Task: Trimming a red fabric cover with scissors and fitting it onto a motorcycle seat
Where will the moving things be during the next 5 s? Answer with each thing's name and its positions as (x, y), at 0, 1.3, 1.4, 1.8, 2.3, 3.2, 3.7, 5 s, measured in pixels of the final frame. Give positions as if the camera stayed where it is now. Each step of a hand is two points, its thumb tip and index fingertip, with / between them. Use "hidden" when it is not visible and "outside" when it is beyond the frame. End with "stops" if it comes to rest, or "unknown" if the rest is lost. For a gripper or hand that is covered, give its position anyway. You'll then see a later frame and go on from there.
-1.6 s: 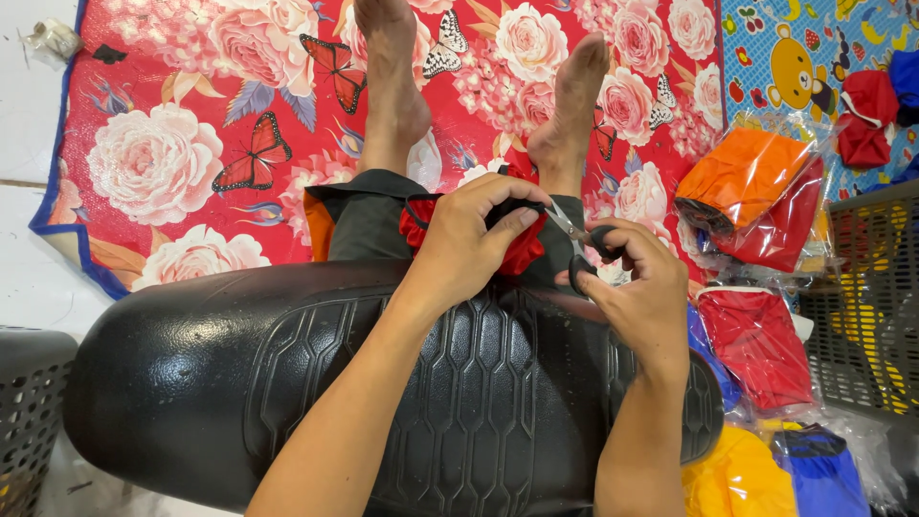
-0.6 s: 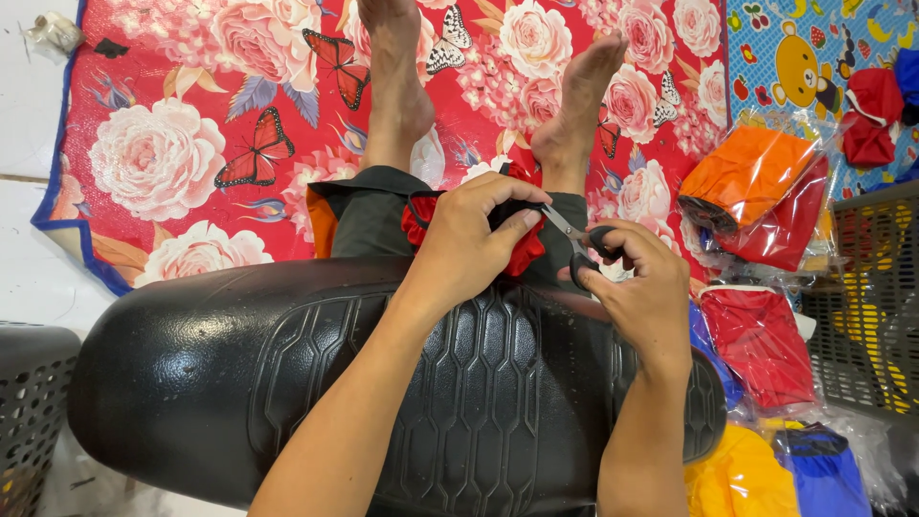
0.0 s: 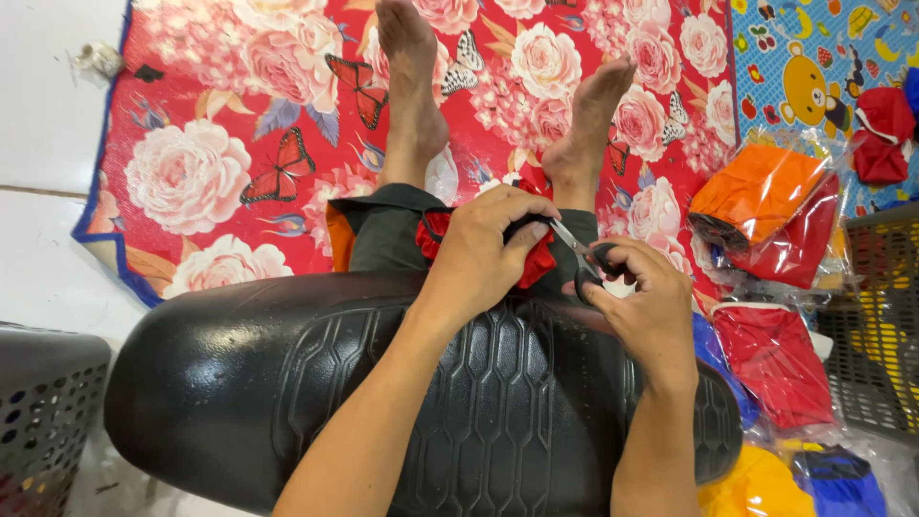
black-handled scissors: (580, 250) (580, 249) (581, 249) (583, 246) (583, 243) (585, 249) (600, 260) (602, 312)
left hand: (544, 228)/(557, 213) (534, 231)/(540, 215) (534, 231)/(540, 215) (535, 228)/(543, 209) (538, 227)/(549, 205) (543, 230)/(555, 209) (538, 222)/(551, 202) (473, 277)/(476, 270)
right hand: (579, 282)/(594, 268) (578, 269)/(599, 262) (575, 270)/(597, 263) (574, 271)/(597, 264) (569, 276)/(599, 258) (575, 278)/(588, 263) (570, 275)/(579, 260) (580, 306)/(579, 313)

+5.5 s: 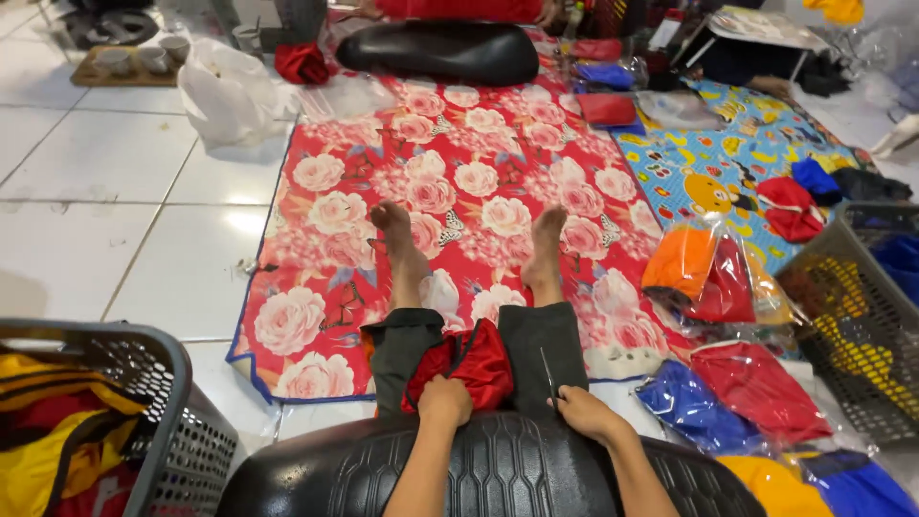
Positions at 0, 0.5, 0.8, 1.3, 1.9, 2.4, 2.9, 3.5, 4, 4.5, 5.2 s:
black-handled scissors: (553, 388) (554, 385) (545, 420) (521, 489) (486, 440) (451, 392) stops
red fabric cover with black trim: (464, 369) (467, 375) (468, 378) (456, 329) (454, 328) (470, 336) (470, 337) (471, 335) (473, 338) (468, 334) (466, 334)
left hand: (458, 394)/(455, 393) (462, 393)/(468, 374) (465, 338)/(465, 328) (462, 323)/(465, 312) (464, 321)/(471, 304) (462, 317)/(465, 301) (460, 324)/(462, 313) (455, 320)/(464, 321) (462, 333)/(469, 315) (464, 335)/(466, 303) (468, 323)/(470, 314)
right hand: (552, 401)/(567, 413) (556, 404)/(549, 398) (556, 443)/(541, 433) outside/(579, 511) (505, 305)/(496, 303) (502, 338)/(497, 330) (508, 322)/(504, 317) (517, 316)/(514, 309) (515, 319)/(511, 313) (506, 324)/(498, 321) (513, 325)/(503, 320)

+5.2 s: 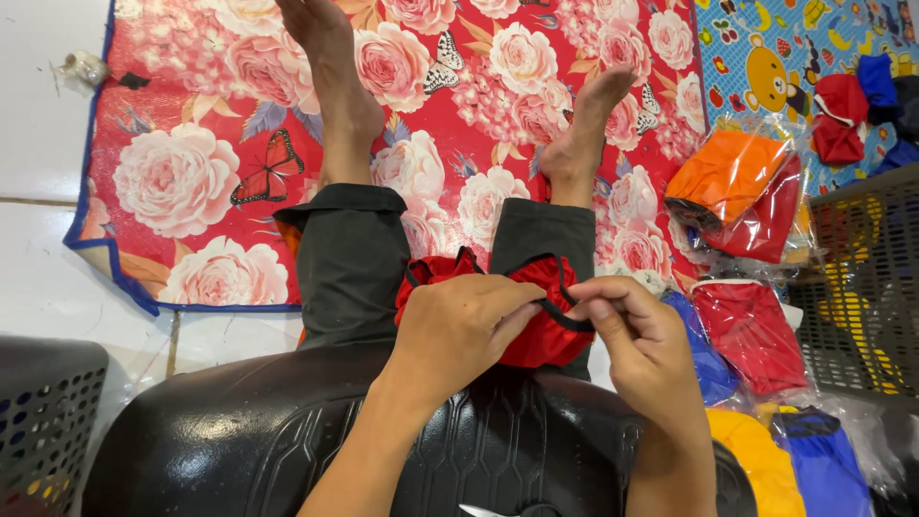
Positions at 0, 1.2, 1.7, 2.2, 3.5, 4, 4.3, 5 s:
black-handled scissors: (510, 513) (510, 513) (510, 513) outside outside (577, 293) (603, 264) (513, 452)
red fabric cover with black trim: (514, 310) (517, 310) (511, 310) (501, 313) (479, 322) (486, 298) (486, 282) (481, 274)
left hand: (528, 306)/(535, 292) (537, 314)/(541, 302) (532, 306)/(541, 295) (513, 289)/(526, 269) (506, 281)/(510, 264) (519, 281)/(518, 264) (520, 278)/(532, 268) (506, 269)/(501, 262)
right hand: (590, 307)/(574, 293) (552, 324)/(562, 308) (574, 316)/(605, 288) outside outside (591, 310)/(612, 339) (608, 296)/(632, 325) (539, 468)/(533, 437)

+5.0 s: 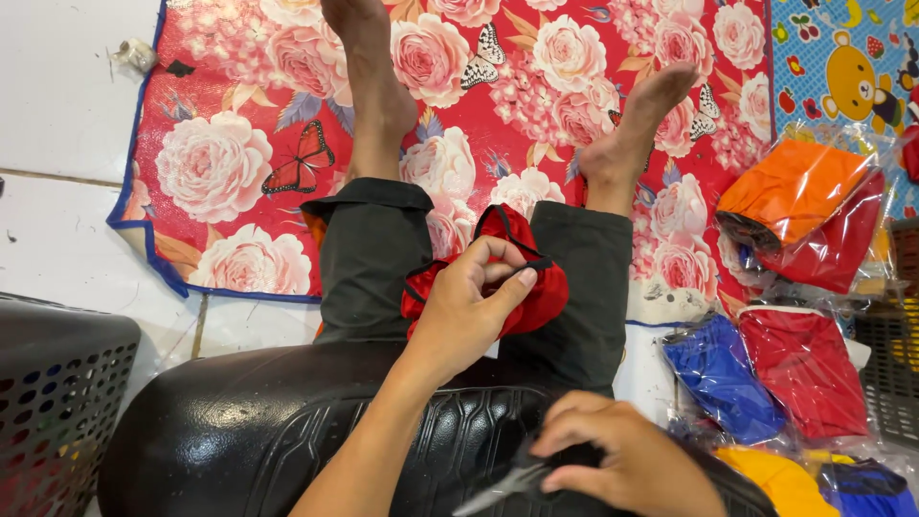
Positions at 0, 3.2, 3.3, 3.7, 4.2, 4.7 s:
black-handled scissors: (517, 481) (490, 480) stops
red fabric cover with black trim: (498, 283) (512, 307) (512, 307) (514, 309) stops
left hand: (526, 280)/(520, 272) (565, 297)/(563, 281) (567, 298)/(564, 282) (572, 301)/(567, 286) (576, 299)/(570, 291) (571, 326)/(575, 308)

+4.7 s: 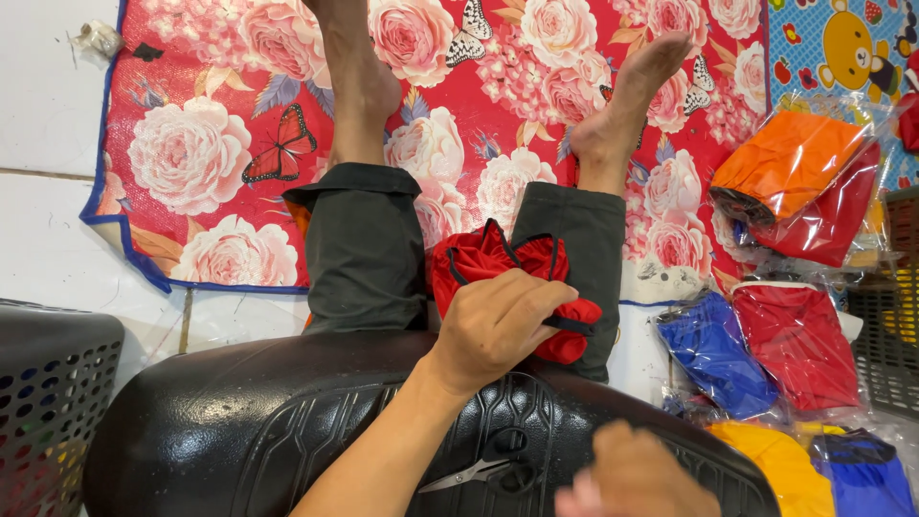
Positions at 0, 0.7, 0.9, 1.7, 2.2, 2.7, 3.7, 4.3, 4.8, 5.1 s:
red fabric cover with black trim: (514, 290) (525, 298) (529, 305) (537, 308) (543, 305) (535, 305) (530, 288) (545, 300) (569, 294) (571, 294)
left hand: (568, 305)/(571, 285) (531, 293)/(553, 255) (517, 289)/(524, 271) (509, 282)/(517, 302) (498, 273)/(517, 294) (501, 290)/(515, 282) (501, 236)/(493, 241) (516, 266)/(490, 305) (512, 259)/(469, 297) (514, 266)/(481, 297)
right hand: (555, 463)/(584, 460) (614, 335)/(620, 329) (620, 335)/(622, 323) (644, 328)/(631, 317) (652, 312)/(641, 297) (618, 305)/(609, 293) (587, 316)/(594, 313) (683, 290)/(671, 304) (750, 286)/(733, 275) (741, 278)/(725, 273)

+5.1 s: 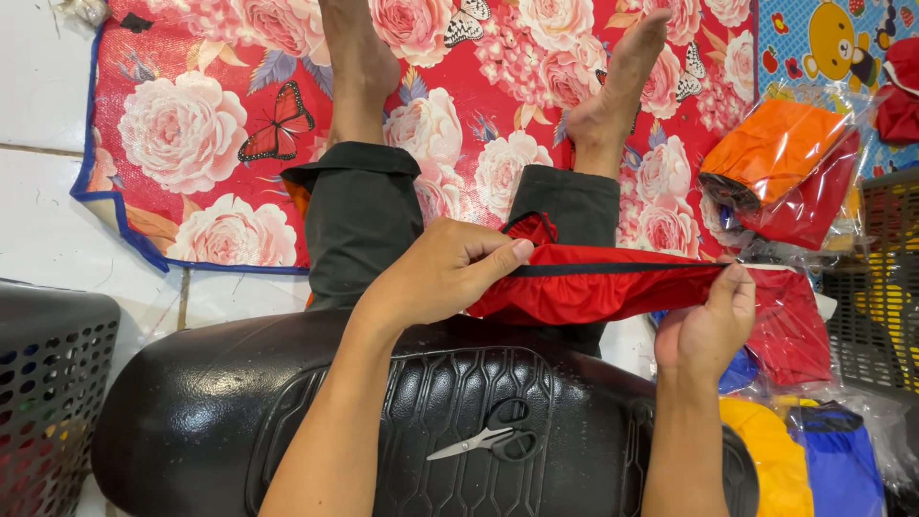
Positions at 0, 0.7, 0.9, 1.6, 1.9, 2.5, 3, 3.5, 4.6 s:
red fabric cover with black trim: (572, 280) (567, 265) (541, 257) (519, 252) (522, 255) (553, 258) (532, 253) (557, 277) (545, 277)
left hand: (519, 249)/(484, 281) (527, 236)/(540, 245) (531, 244)/(550, 211) (540, 334)/(567, 256) (537, 334)/(561, 278) (531, 300)/(541, 294) (558, 309)/(559, 287) (549, 275)/(555, 267) (542, 285)/(563, 277)
right hand: (739, 269)/(723, 263) (688, 251)/(692, 248) (659, 261)/(673, 254) (566, 314)/(573, 286) (589, 305)/(579, 304) (656, 278)/(649, 279) (581, 311)/(589, 292) (695, 301)/(721, 292) (643, 313)/(638, 311)

